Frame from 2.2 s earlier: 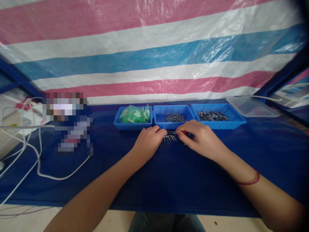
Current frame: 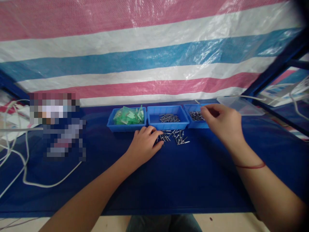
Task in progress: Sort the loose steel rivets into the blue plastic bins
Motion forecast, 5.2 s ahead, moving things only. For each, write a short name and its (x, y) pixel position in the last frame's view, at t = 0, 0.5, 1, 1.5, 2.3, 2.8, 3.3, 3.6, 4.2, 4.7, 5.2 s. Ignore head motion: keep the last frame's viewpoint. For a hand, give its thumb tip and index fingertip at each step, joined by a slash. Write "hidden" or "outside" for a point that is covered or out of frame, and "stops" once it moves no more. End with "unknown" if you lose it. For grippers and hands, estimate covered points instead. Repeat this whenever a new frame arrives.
steel rivet: hidden hidden (168, 133) (168, 131) (165, 132) (206, 102) hidden hidden hidden hidden hidden
left hand: (163, 142)/(163, 135) (161, 141)/(165, 137) (160, 134)/(165, 131) (166, 135)/(165, 133) (168, 136)/(166, 133) (165, 141)/(165, 135) (164, 147)/(162, 140) (156, 141)/(161, 139) (159, 146)/(160, 143) (162, 133)/(161, 136) (166, 136)/(164, 137)
right hand: (201, 110)/(200, 112) (183, 130)/(183, 135) (174, 137)/(173, 139) (172, 131)/(170, 132) (171, 133)/(169, 133) (212, 108)/(212, 108) (208, 109)/(209, 111) (190, 117)/(191, 120) (182, 124)/(182, 128) (172, 131)/(170, 130) (171, 129)/(171, 132)

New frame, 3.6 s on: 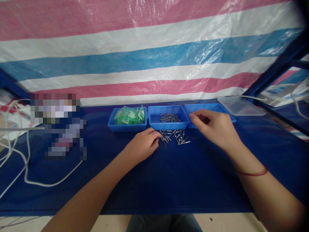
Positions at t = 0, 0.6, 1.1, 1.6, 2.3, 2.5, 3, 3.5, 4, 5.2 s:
steel rivet: hidden hidden (166, 130) (168, 131) (189, 105) hidden hidden hidden hidden hidden
left hand: (157, 140)/(162, 139) (160, 145)/(161, 143) (163, 133)/(162, 136) (167, 136)/(165, 137) (168, 139)/(168, 130) (170, 145)/(172, 143) (166, 145)/(167, 145) (167, 144)/(164, 144) (165, 132)/(168, 136) (162, 129)/(163, 130)
right hand: (191, 117)/(192, 119) (183, 124)/(183, 128) (173, 131)/(171, 130) (172, 129)/(172, 132) (195, 113)/(192, 114) (205, 107)/(206, 103) (188, 119)/(185, 116) (179, 127)/(175, 125) (166, 141)/(164, 140) (170, 133)/(169, 131)

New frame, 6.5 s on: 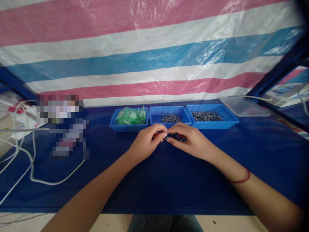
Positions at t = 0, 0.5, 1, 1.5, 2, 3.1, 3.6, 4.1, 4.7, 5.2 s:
steel rivet: (167, 133) (167, 133) (169, 132) (184, 113) hidden hidden hidden hidden hidden hidden
left hand: (166, 134)/(167, 133) (168, 137)/(168, 135) (169, 137)/(170, 137) (166, 139)/(168, 134) (164, 142)/(166, 141) (169, 137)/(170, 134) (167, 133)/(167, 132) (167, 134)/(168, 134) (173, 150)/(176, 143) (170, 147)/(170, 146)
right hand: (171, 139)/(166, 137) (173, 132)/(172, 133) (172, 134)/(171, 135) (191, 118)/(190, 120) (193, 118)/(192, 116) (171, 140)/(169, 143) (169, 138)/(167, 140) (173, 133)/(172, 135) (202, 112)/(202, 110) (177, 137)/(177, 141)

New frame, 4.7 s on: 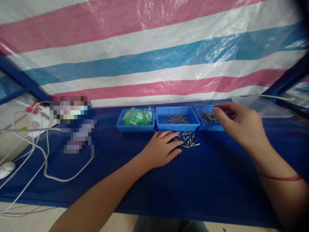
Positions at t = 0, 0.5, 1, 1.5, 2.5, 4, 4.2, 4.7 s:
steel rivet: hidden hidden hidden hidden (179, 132) (194, 111) hidden hidden
left hand: (181, 152)/(184, 144) (178, 148)/(178, 148) (179, 146)/(178, 146) (178, 140)/(180, 140) (176, 137)/(177, 134) (176, 141)/(177, 138) (176, 146)/(176, 142) (175, 139)/(175, 138)
right hand: (213, 112)/(213, 110) (186, 138)/(186, 142) (185, 146)/(177, 142) (177, 143)/(177, 145) (182, 135)/(181, 135) (200, 118)/(199, 120) (217, 113)/(218, 115) (190, 131)/(188, 129)

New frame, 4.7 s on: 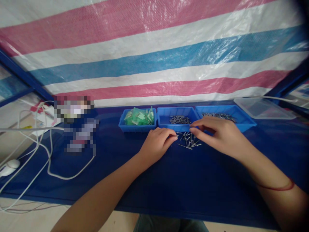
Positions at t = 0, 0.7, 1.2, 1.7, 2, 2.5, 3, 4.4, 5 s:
steel rivet: hidden hidden hidden hidden hidden hidden hidden (177, 132) (180, 124)
left hand: (177, 139)/(176, 138) (176, 137)/(179, 135) (175, 133)/(177, 133) (176, 134)/(177, 134) (175, 133)/(176, 132) (182, 150)/(182, 140) (174, 144)/(176, 144) (177, 137)/(179, 136) (175, 134)/(173, 127)
right hand: (192, 131)/(190, 129) (180, 139)/(179, 142) (177, 140)/(175, 144) (176, 141)/(174, 143) (178, 138)/(178, 136) (216, 110)/(217, 112) (201, 122)/(198, 122) (180, 135)/(179, 136) (189, 128)/(187, 130)

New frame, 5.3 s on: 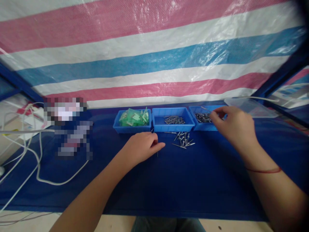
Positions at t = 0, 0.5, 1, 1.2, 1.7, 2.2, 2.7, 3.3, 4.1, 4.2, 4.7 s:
left hand: (164, 145)/(156, 146) (165, 144)/(161, 145) (170, 135)/(169, 135) (169, 135)/(169, 135) (167, 134)/(168, 133) (160, 138)/(156, 140) (155, 139)/(149, 138) (165, 146)/(163, 140) (162, 140)/(160, 140) (163, 139)/(161, 140) (170, 136)/(170, 138)
right hand: (211, 113)/(212, 116) (173, 144)/(171, 144) (170, 143)/(166, 142) (170, 141)/(166, 141) (175, 134)/(173, 133) (204, 113)/(201, 112) (188, 131)/(185, 133) (184, 138)/(183, 137) (179, 143)/(175, 139) (178, 142)/(174, 139) (173, 135)/(172, 137)

